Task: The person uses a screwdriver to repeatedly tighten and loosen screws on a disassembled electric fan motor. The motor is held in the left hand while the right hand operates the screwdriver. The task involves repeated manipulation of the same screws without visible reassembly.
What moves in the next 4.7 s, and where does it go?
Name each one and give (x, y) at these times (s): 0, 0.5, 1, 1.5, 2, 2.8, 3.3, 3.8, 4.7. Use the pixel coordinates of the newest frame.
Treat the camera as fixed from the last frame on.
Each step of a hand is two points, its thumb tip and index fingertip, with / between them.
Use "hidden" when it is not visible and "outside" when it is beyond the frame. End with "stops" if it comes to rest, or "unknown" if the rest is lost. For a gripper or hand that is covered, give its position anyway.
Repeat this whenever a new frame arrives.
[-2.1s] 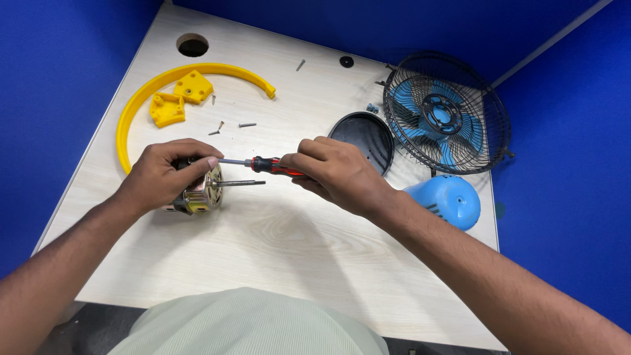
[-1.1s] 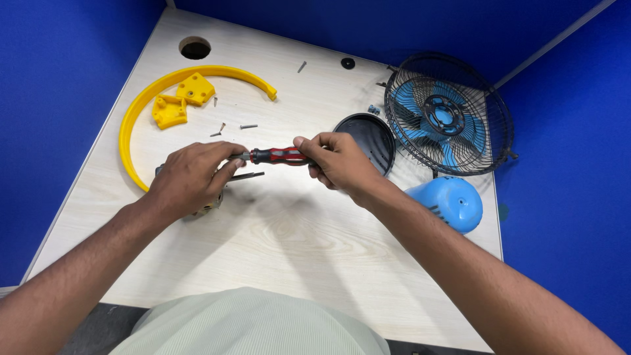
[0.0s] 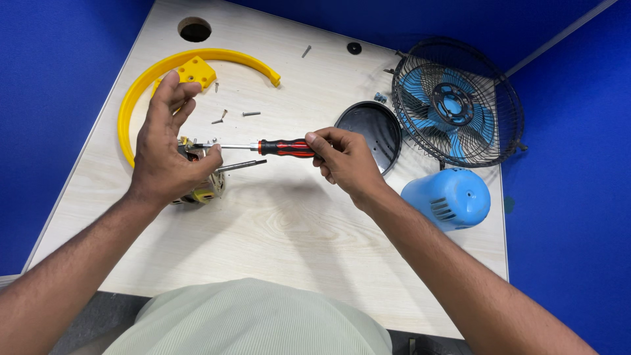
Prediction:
red and black screwdriver: (267, 147) (264, 130) (262, 126) (262, 157) (260, 157) (255, 146) (255, 145) stops
left hand: (215, 146)/(176, 73) (231, 146)/(229, 106) (233, 139)/(237, 133) (235, 164)/(237, 154) (235, 161)/(236, 157) (229, 154)/(233, 151) (228, 153)/(232, 149) stops
right hand: (308, 138)/(303, 147) (299, 123)/(298, 109) (305, 110)/(310, 107) (293, 158)/(286, 166) (297, 145)/(290, 171) (294, 164)/(284, 131) (301, 162)/(286, 134) (303, 163)/(296, 138) (306, 157)/(299, 130)

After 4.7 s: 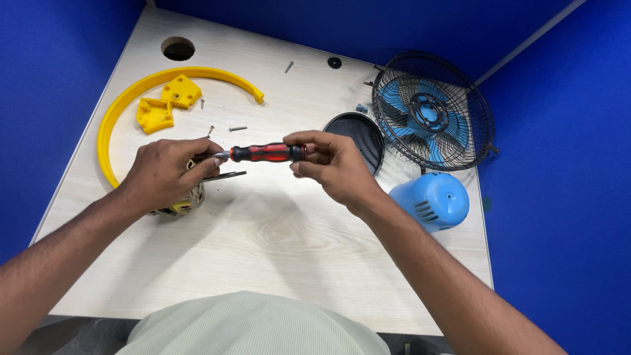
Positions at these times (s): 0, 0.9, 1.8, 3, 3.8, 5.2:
right hand: (293, 168)/(286, 142) (289, 149)/(294, 157) (297, 139)/(291, 169) (290, 136)/(287, 162) (272, 157)/(269, 140) (286, 132)/(279, 136)

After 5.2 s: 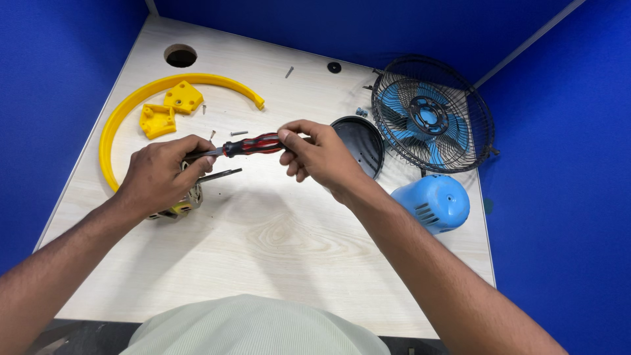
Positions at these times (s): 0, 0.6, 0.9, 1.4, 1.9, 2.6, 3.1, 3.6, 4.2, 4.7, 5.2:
red and black screwdriver: (236, 148) (237, 149) (237, 151) (235, 153) (235, 152) (230, 146) (235, 159) (236, 157) (233, 154) (235, 154) (236, 175)
left hand: (210, 162)/(210, 157) (211, 162)/(211, 157) (210, 164)/(210, 159) (208, 166)/(209, 159) (212, 165)/(208, 160) (209, 160)/(210, 156) (214, 165)/(211, 169) (207, 160)/(208, 168) (180, 166)/(160, 103) (208, 168)/(214, 146) (205, 199)/(222, 165)
right hand: (283, 135)/(277, 139) (282, 136)/(280, 135) (283, 144)/(288, 128) (285, 162)/(276, 145) (288, 144)/(294, 122) (279, 152)/(279, 116) (287, 134)/(293, 179) (286, 173)/(279, 147) (279, 163)/(279, 129) (272, 157)/(272, 140) (270, 181)/(264, 179)

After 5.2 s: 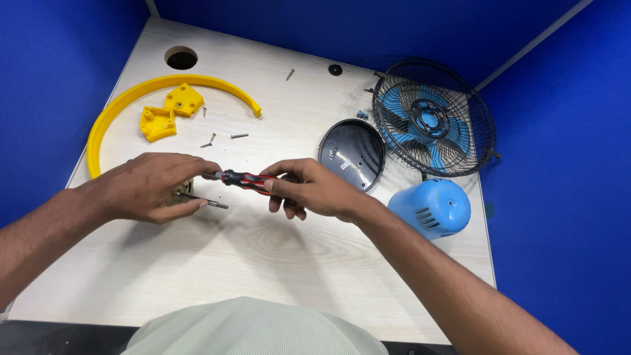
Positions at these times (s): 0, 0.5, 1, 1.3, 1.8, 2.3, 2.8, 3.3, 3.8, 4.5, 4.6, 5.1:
red and black screwdriver: (235, 178) (235, 175) (234, 182) (234, 181) (236, 176) (233, 170) (230, 170) (229, 167) (228, 164) (226, 165) (226, 167) (230, 170)
metal fan motor: (161, 188) (160, 190) (158, 192) (156, 193) (157, 192) (154, 192) (154, 190) (155, 192) (156, 193) (155, 195) (152, 194) (142, 187)
left hand: (204, 203)/(221, 168) (215, 186)/(205, 183) (217, 189)/(201, 190) (219, 190)/(204, 187) (219, 180)/(202, 189) (210, 183)/(206, 180) (212, 183)/(206, 179) (211, 179)/(205, 178) (212, 175)/(205, 177) (211, 179)/(206, 171) (206, 181)/(202, 175) (219, 190)/(223, 155)
right hand: (269, 185)/(263, 183) (265, 193)/(265, 172) (280, 171)/(273, 195) (264, 196)/(263, 186) (284, 162)/(275, 191) (270, 189)/(280, 166) (270, 189)/(276, 168) (271, 162)/(273, 167) (272, 168)/(280, 159) (271, 167)/(271, 153) (274, 182)/(273, 163) (277, 187)/(275, 169)

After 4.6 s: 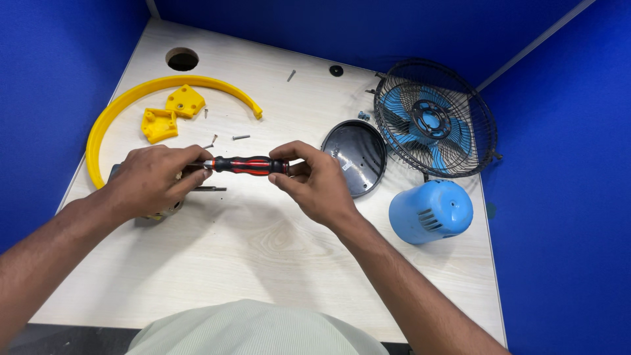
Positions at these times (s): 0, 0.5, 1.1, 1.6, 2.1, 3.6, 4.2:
red and black screwdriver: (227, 165) (230, 167) (229, 169) (225, 171) (235, 170) (221, 180) (224, 175)
metal fan motor: (153, 189) (143, 183) (143, 181) (141, 180) (145, 180) (129, 185) (130, 185)
left hand: (207, 178)/(203, 171) (219, 187)/(224, 152) (232, 184)/(223, 171) (230, 182)/(226, 168) (238, 181)/(230, 171) (221, 194)/(227, 166) (222, 188)/(225, 170)
right hand: (274, 180)/(275, 161) (277, 186)/(276, 167) (279, 162)/(273, 172) (278, 163)/(271, 183) (280, 179)/(285, 164) (267, 185)/(261, 194) (259, 177)/(263, 190)

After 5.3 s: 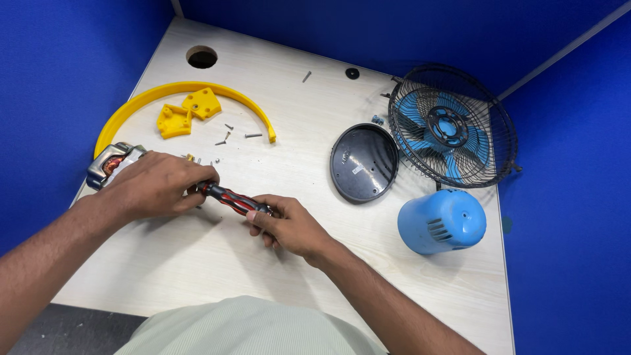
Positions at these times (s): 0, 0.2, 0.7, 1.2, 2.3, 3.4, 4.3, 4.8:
red and black screwdriver: (216, 191) (218, 187) (217, 188) (215, 185) (224, 173) (246, 159) (321, 164) (321, 169)
metal fan motor: (129, 174) (129, 174) (130, 174) (129, 172) (131, 170) (165, 168) (233, 170) (235, 169)
curved yellow plastic band: (145, 97) (145, 98) (145, 98) (145, 98) (145, 98) (144, 105) (129, 104) (129, 104)
left hand: (198, 198)/(208, 186) (211, 204)/(220, 178) (218, 202)/(221, 183) (219, 200)/(221, 179) (227, 181)/(218, 171) (182, 204)/(188, 148) (265, 196)/(257, 145) (264, 196)/(249, 149)
right hand: (249, 215)/(245, 211) (250, 211)/(249, 197) (262, 196)/(247, 196) (255, 203)/(248, 189) (256, 190)/(259, 172) (285, 169)/(282, 168) (367, 165)/(345, 176) (365, 169)/(346, 180)

